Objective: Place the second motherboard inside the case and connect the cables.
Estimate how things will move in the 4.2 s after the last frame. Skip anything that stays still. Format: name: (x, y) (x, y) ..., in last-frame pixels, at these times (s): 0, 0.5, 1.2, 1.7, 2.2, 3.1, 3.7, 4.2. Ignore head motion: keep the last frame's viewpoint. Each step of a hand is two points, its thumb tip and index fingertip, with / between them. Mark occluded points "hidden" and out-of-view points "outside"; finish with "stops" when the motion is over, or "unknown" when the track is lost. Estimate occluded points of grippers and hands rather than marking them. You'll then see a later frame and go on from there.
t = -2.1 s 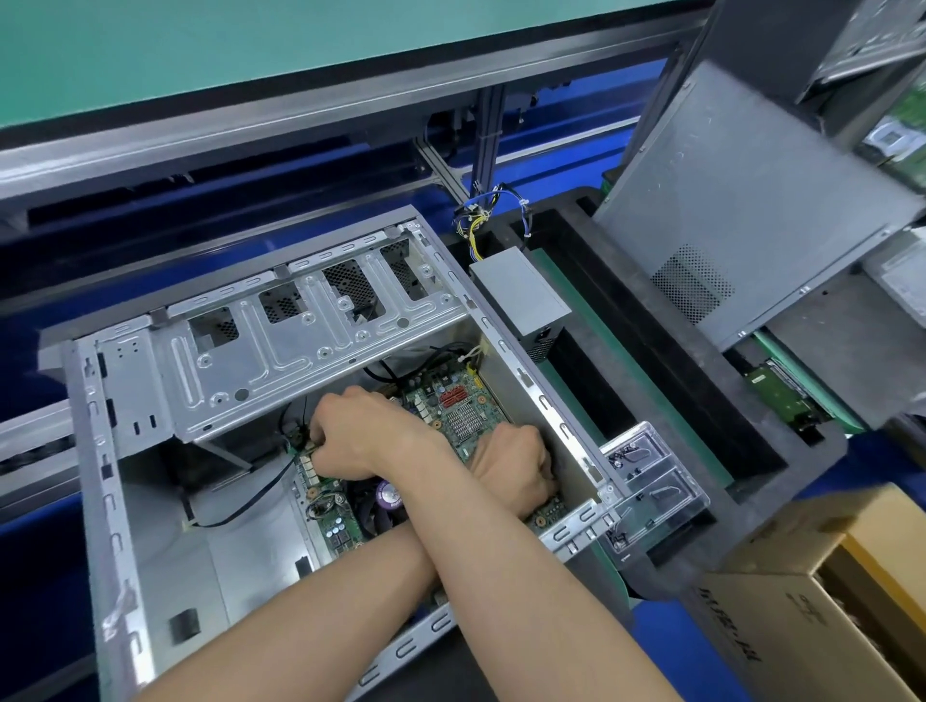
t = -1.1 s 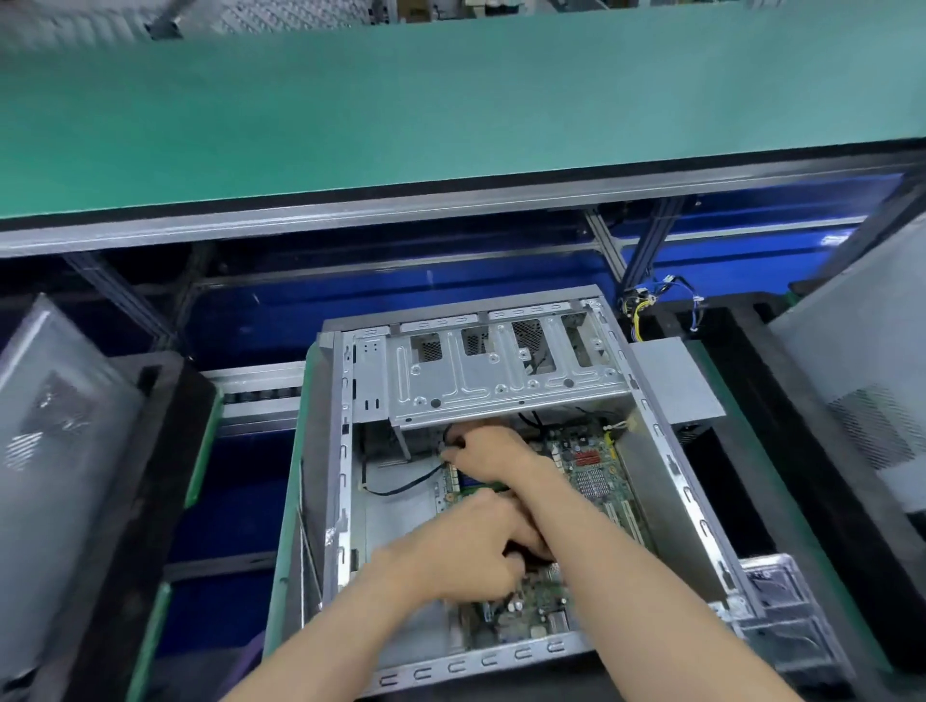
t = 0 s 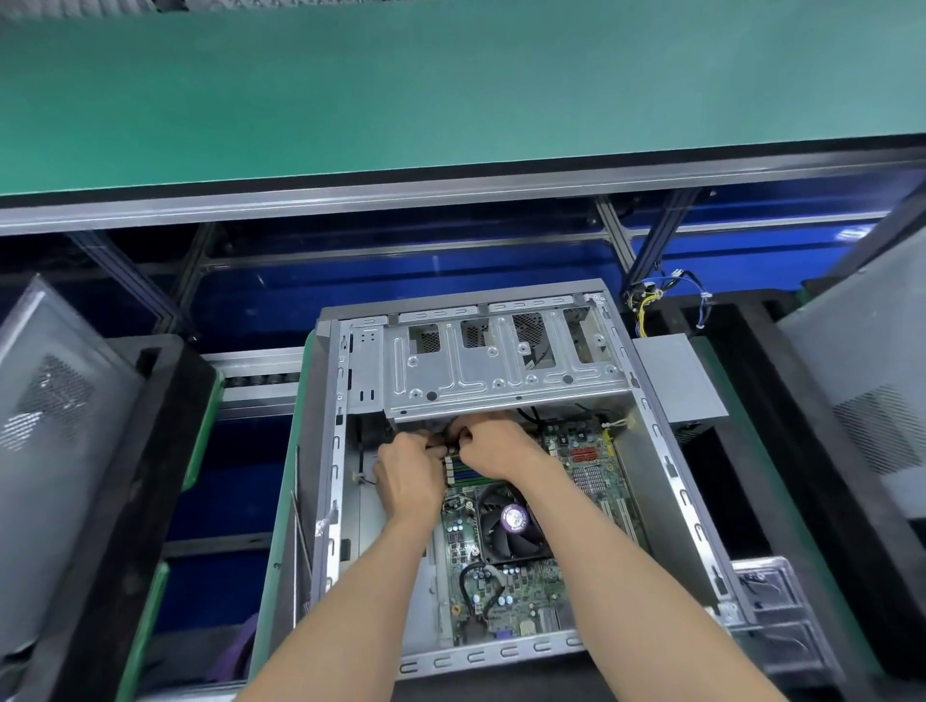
green motherboard with CPU fan: (532, 524) (530, 525) (528, 525) (518, 494) (514, 485) (517, 482) (512, 479) (524, 467)
open metal computer case: (506, 470) (506, 470) (506, 470) (490, 434) (501, 429) stops
left hand: (423, 452)/(437, 444) (431, 442)/(425, 465) (427, 458)/(430, 430) (408, 374)/(428, 380) (474, 466)/(469, 452) (473, 452)/(471, 433) (443, 488)/(449, 465) (286, 564)/(300, 542)
right hand: (467, 444)/(450, 441) (481, 448)/(449, 441) (517, 443)/(528, 418) (541, 365)/(522, 380) (494, 522)/(478, 439) (494, 514)/(488, 432) (471, 507)/(472, 454) (406, 615)/(399, 578)

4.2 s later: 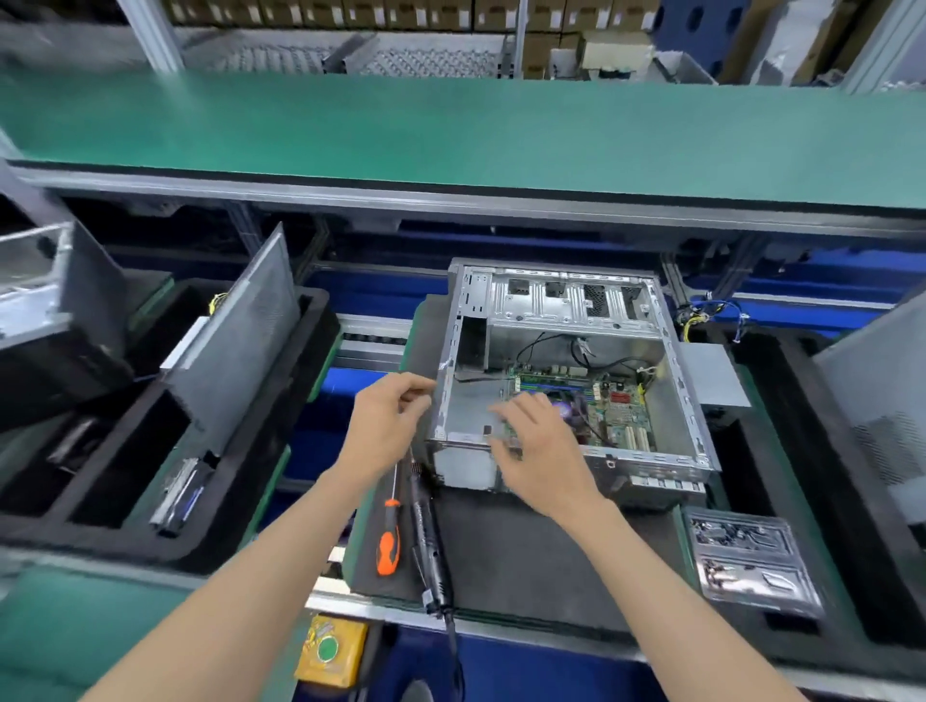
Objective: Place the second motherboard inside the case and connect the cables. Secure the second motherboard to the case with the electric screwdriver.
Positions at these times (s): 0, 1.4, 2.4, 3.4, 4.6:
black electric screwdriver: (427, 536) (424, 520) (541, 542) stops
left hand: (423, 397)/(434, 385) (368, 437)/(375, 438) (386, 451)/(387, 457) (401, 466)/(405, 471) (378, 437)/(371, 440)
right hand: (496, 436)/(495, 414) (407, 513)/(432, 509) (539, 561)/(543, 534) (468, 512)/(464, 499) (459, 499)/(452, 488)

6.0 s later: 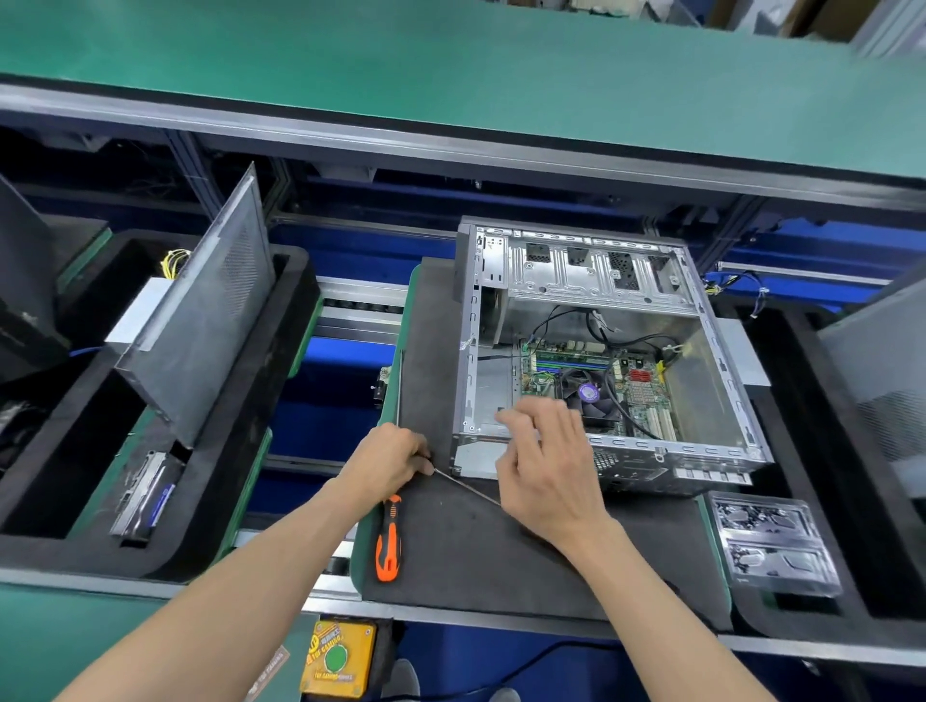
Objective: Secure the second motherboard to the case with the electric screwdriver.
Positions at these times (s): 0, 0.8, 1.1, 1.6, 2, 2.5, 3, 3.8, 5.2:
open metal computer case: (596, 355) (600, 344) (592, 352) (588, 350) (567, 347) stops
small black screws: hidden hidden hidden (380, 473) (505, 478) hidden hidden hidden hidden
left hand: (428, 458)/(424, 455) (341, 430)/(326, 447) (340, 464)/(343, 420) (374, 398)/(429, 399) (514, 400)/(558, 422) (761, 489)/(754, 510) (749, 518)/(758, 517) (770, 515)/(775, 519) (790, 511)/(794, 522)
right hand: (520, 438)/(508, 415) (455, 392)/(484, 389) (454, 416)/(479, 414) (487, 417)/(489, 404) (591, 438)/(592, 413) (816, 503)/(810, 470) (812, 542)/(796, 523) (806, 546)/(791, 527) (807, 546)/(800, 525)

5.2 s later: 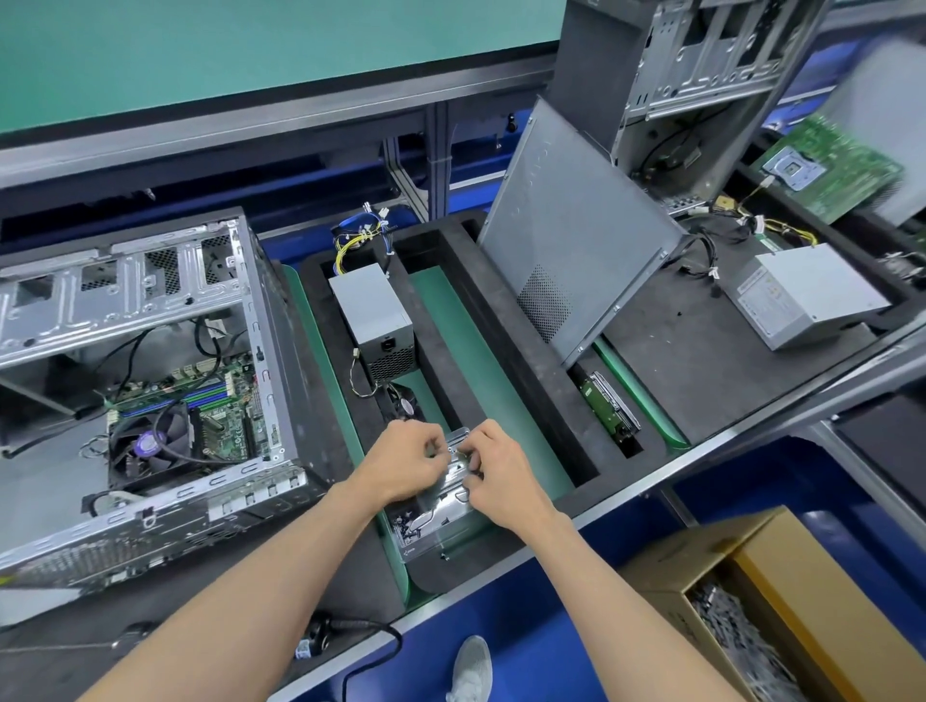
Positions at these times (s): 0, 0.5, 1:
left hand: (438, 454)/(437, 466) (440, 457)/(455, 458) (430, 440)/(420, 461)

